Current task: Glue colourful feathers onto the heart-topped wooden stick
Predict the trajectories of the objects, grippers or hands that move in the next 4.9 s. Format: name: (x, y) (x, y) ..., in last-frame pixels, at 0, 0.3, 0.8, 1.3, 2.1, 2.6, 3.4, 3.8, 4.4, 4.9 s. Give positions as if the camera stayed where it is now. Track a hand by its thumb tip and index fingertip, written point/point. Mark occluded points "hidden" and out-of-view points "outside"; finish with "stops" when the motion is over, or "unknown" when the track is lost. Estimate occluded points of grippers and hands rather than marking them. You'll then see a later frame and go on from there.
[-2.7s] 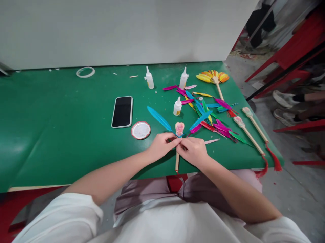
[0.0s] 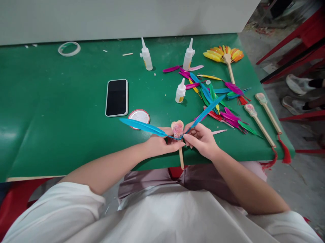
heart-topped wooden stick: (180, 145) (181, 144) (178, 146) (179, 147) (179, 147) (179, 147) (177, 136) (180, 138) stops
long blue feather: (207, 111) (203, 107) (195, 117) (197, 118) (198, 118) (200, 117) (198, 99) (200, 103) (195, 108) (194, 108)
left hand: (184, 144)/(181, 143) (184, 141)/(183, 143) (184, 140)/(179, 146) (185, 142)/(179, 147) (186, 142)/(180, 147) (186, 142)/(180, 147) (179, 126)/(184, 127) (177, 127)/(176, 136) stops
right hand: (184, 136)/(184, 132) (187, 132)/(188, 133) (175, 167)/(188, 162) (175, 166)/(188, 161) (175, 166)/(189, 162) (178, 165)/(190, 161) (174, 140)/(185, 149) (178, 137)/(185, 148) (211, 102)/(213, 114) (212, 102)/(215, 106)

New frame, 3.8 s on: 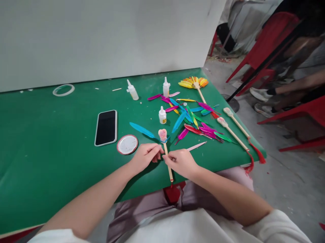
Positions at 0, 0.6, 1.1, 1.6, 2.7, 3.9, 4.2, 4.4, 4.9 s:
blue feather: hidden hidden hidden hidden (212, 109) (203, 104) (188, 117) (208, 113) (197, 114)
right hand: (165, 155)/(173, 165) (186, 121)/(191, 129) (191, 119)/(194, 122) (200, 115)/(201, 112) (211, 113)/(205, 116) (190, 111)/(192, 114) (182, 125)/(186, 128) (201, 120)/(204, 123) (193, 118)/(197, 118)

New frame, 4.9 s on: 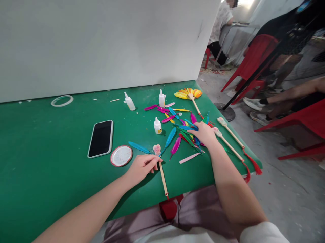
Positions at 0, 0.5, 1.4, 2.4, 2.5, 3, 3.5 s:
blue feather: (192, 124) (205, 116) (215, 109) (190, 120) (190, 120) (191, 121) (199, 120)
blue feather: hidden (192, 117) (186, 128) (181, 121) (181, 121) (176, 120) (168, 118)
left hand: (158, 158)/(162, 163) (158, 158)/(162, 162) (181, 139)/(180, 139) (183, 134)/(182, 136) (183, 135)/(182, 135) (181, 134)/(181, 136) (180, 130)/(177, 133)
right hand: (188, 129)/(192, 129) (200, 120)/(198, 118) (207, 112)/(199, 117) (182, 127)/(176, 128) (183, 126)/(177, 128) (182, 126)/(182, 130) (193, 120)/(187, 129)

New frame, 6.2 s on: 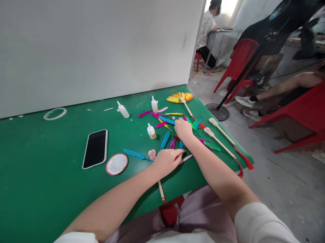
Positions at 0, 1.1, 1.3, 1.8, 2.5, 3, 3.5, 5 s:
blue feather: hidden hidden (173, 119) (169, 118) (179, 123) (178, 122) (178, 121) (176, 120)
blue feather: (167, 120) (193, 123) (182, 126) (188, 131) (200, 124) (193, 121) (185, 124) hidden
left hand: (182, 155)/(186, 153) (179, 131)/(178, 127) (180, 124)/(182, 125) (173, 122)/(177, 127) (182, 128)/(185, 134) (181, 127)/(185, 131) (181, 127)/(184, 129) (179, 126)/(182, 129)
right hand: (177, 124)/(177, 125) (186, 126)/(186, 129) (185, 132)/(186, 133) (191, 132)/(193, 139) (194, 120)/(187, 124) (187, 125)/(187, 128) (182, 130)/(185, 135) (204, 113)/(204, 112)

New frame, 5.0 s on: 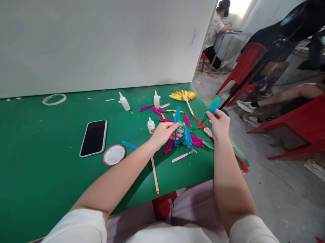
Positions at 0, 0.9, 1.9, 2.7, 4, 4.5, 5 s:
green feather: (213, 108) (186, 109) (190, 111) (178, 116) (182, 116) stops
left hand: (180, 123)/(183, 126) (183, 128)/(181, 130) (181, 127)/(181, 128) (178, 125)/(175, 126) (179, 124)/(176, 124) stops
right hand: (206, 113)/(206, 112) (181, 122)/(182, 125) (183, 121)/(186, 124) (176, 129)/(178, 131) (176, 129)/(178, 131) (176, 130)/(178, 131) (178, 129)/(180, 131)

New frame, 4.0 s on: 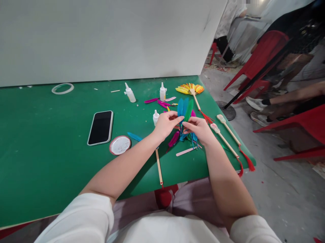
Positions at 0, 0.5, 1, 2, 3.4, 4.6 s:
green feather: (189, 109) (190, 110) (191, 110) (145, 134) (151, 163) (151, 158)
small glue bottle with yellow label: (156, 118) (156, 118) (156, 118) (156, 118) (166, 116) (167, 123)
left hand: (186, 117)/(182, 118) (186, 117)/(183, 118) (185, 117)/(183, 117) (155, 137)/(156, 142) (155, 158)/(160, 156) (151, 153)/(160, 151)
right hand: (182, 123)/(184, 125) (183, 124)/(184, 125) (185, 124)/(187, 125) (156, 140)/(158, 143) (167, 113)/(170, 110) (180, 102)/(161, 107)

